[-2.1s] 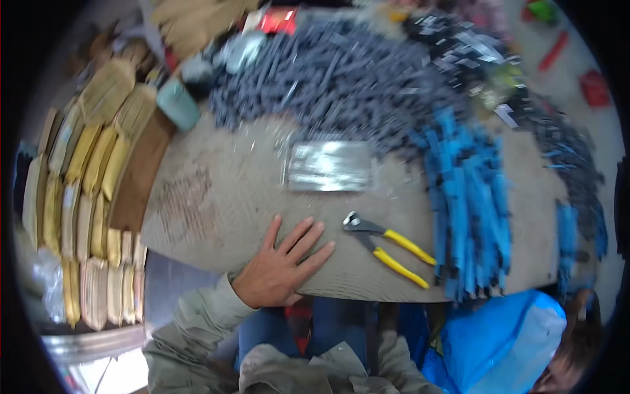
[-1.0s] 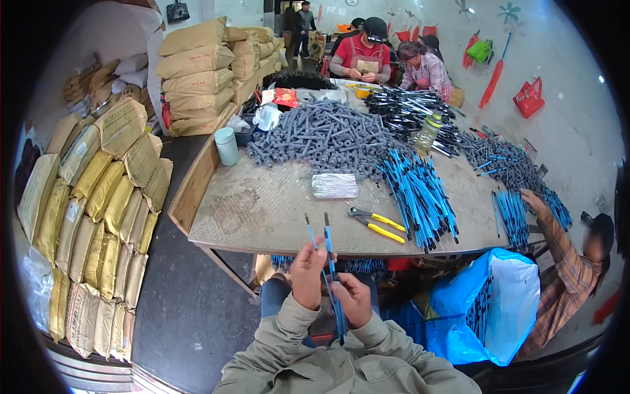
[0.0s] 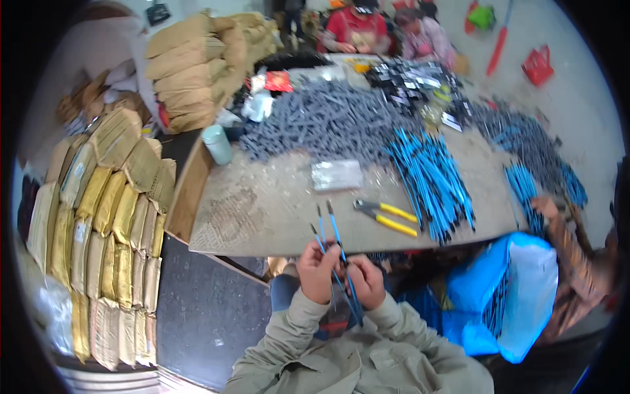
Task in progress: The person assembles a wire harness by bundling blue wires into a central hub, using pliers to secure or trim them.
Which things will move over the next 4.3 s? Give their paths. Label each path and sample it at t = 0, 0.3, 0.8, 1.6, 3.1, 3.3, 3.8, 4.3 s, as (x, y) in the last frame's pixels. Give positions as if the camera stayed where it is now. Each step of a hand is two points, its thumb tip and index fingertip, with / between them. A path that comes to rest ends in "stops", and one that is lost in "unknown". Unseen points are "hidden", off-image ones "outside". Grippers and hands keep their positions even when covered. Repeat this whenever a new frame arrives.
bundle of blue ribs with black tips: (340, 266) (324, 279) (323, 289) (311, 263) (306, 266) (325, 268) (332, 290) (335, 295)
left hand: (335, 249)/(331, 239) (304, 251)/(311, 243) (309, 261)/(317, 257) (285, 235)/(297, 224) (306, 251)/(316, 244) (314, 253)/(321, 245) (322, 275)/(329, 267) (343, 281)/(355, 289)
right hand: (348, 269)/(343, 268) (363, 266)/(360, 261) (430, 155)/(438, 155) (386, 265)/(386, 261) (422, 246)/(428, 242) (365, 285)/(370, 278) (421, 165)/(432, 165) (439, 150)/(444, 153)

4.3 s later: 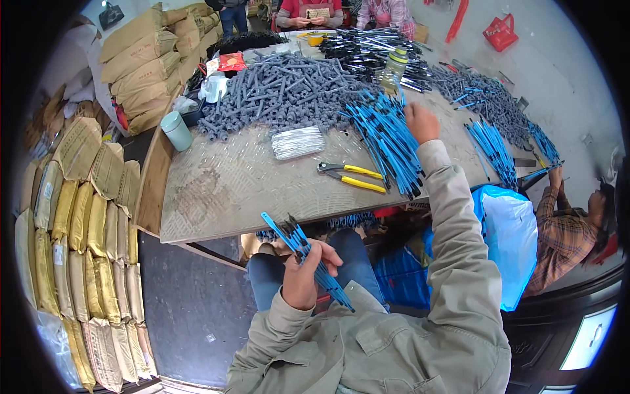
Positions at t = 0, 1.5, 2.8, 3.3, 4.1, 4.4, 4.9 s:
bundle of blue ribs with black tips: (310, 261) (300, 254) (315, 246) (302, 226) (304, 244) (287, 229) (264, 225)
left hand: (316, 244)/(330, 252) (296, 231)/(311, 232) (316, 237)/(330, 236) (299, 214)/(306, 201) (309, 234)/(315, 225) (289, 210)/(291, 203) (279, 216)/(276, 211)
right hand: (401, 111)/(406, 113) (446, 136)/(450, 136) (418, 110)/(424, 110) (366, 236)/(372, 229) (375, 138)/(378, 134) (327, 207)/(323, 189) (308, 227)/(303, 219)

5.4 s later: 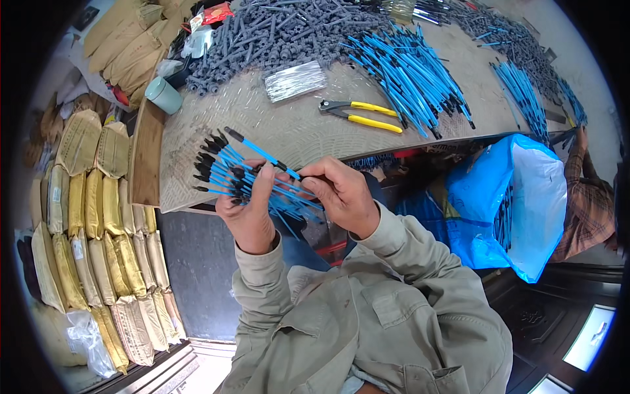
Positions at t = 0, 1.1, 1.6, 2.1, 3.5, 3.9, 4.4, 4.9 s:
bundle of blue ribs with black tips: (254, 182) (255, 190) (275, 186) (292, 199) (277, 197) (255, 188) (293, 219) (283, 159)
left hand: (265, 168)/(259, 163) (248, 183)/(245, 164) (276, 178)/(277, 160) (328, 213)/(321, 185) (334, 217)/(337, 177) (308, 250)/(329, 201) (293, 239)/(316, 218) (300, 167)/(306, 153)
right hand: (307, 185)/(302, 179) (458, 126)/(452, 110) (326, 191)/(322, 170) (365, 203)/(366, 172) (363, 207)/(292, 225) (339, 229)/(312, 234) (318, 118)/(266, 144) (295, 77)/(299, 77)

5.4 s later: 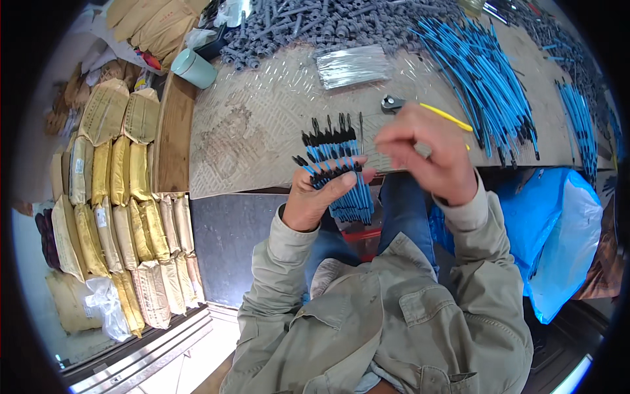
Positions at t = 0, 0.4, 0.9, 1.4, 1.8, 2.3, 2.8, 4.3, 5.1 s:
thin silver metal wire: hidden (354, 155) (350, 149) (345, 148) (346, 147) (345, 151) (347, 153) (340, 154) (341, 158)
right hand: (389, 139)/(381, 132) (391, 162)/(372, 148) (392, 160)/(368, 145) (377, 161)/(368, 144) (380, 158)/(370, 145) (376, 153)/(363, 139) (379, 159)/(362, 144) (380, 162)/(359, 147) (359, 60)/(359, 56)

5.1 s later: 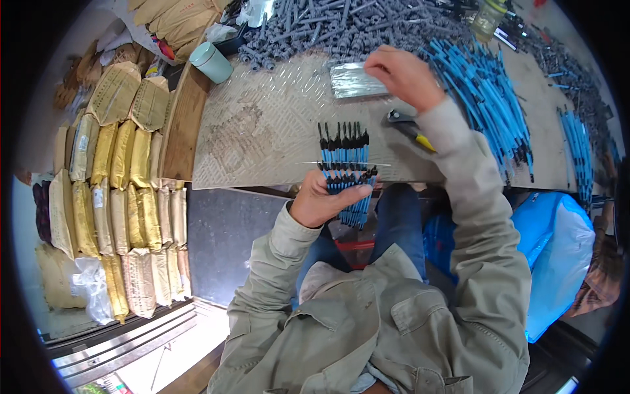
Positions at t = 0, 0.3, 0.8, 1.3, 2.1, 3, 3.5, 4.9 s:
thin silver metal wire: (345, 164) (341, 160) (329, 162) (325, 166) (326, 163) (324, 166) (323, 168) (328, 171)
thin silver metal wire: hidden hidden (366, 137) (361, 132) (365, 140) (352, 145) (351, 142) (343, 146)
left hand: (366, 191)/(372, 179) (362, 187)/(369, 174) (357, 183)/(365, 170) (353, 184)/(356, 159) (353, 185)/(359, 167) unknown
right hand: (371, 74)/(371, 69) (367, 70)/(368, 68) (389, 141)/(385, 132) (389, 140)/(383, 129) (378, 151)/(360, 142) (367, 152)/(362, 147) (368, 149)/(367, 148) (357, 154)/(350, 145)

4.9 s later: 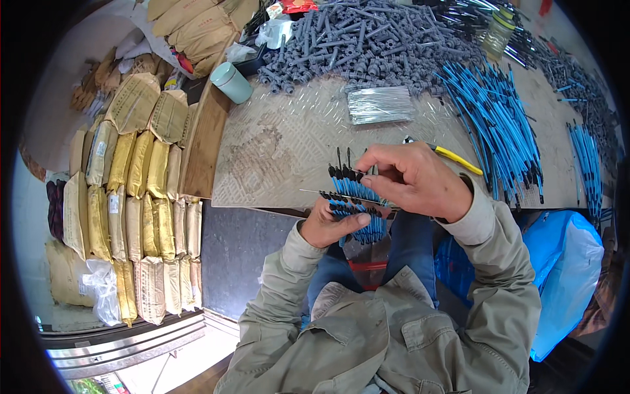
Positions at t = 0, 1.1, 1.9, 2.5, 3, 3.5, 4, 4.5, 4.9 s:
bundle of blue ribs with black tips: (354, 197) (351, 204) (350, 204) (357, 205) (362, 199) (367, 204) (363, 217) (365, 226) (360, 224)
thin silver metal wire: (345, 197) (343, 201) (341, 201) (353, 206) (352, 200) (370, 237) (356, 256) (354, 251) (352, 246)
thin silver metal wire: (360, 175) (348, 177) (342, 177) hidden hidden (386, 205) (379, 228) (374, 247) (362, 227)
left hand: (368, 219)/(376, 194) (367, 224)/(374, 199) (365, 227)/(372, 199) (372, 231)/(381, 206) (375, 224)/(385, 199) (373, 245)/(389, 229) (363, 251)/(386, 239) (372, 256)/(387, 231) (360, 276)/(381, 234)
right hand: (373, 184)/(367, 174) (357, 184)/(350, 171) (352, 185)/(343, 169) (348, 179)/(351, 170) (410, 178)/(404, 165) (375, 207)/(353, 179) unknown

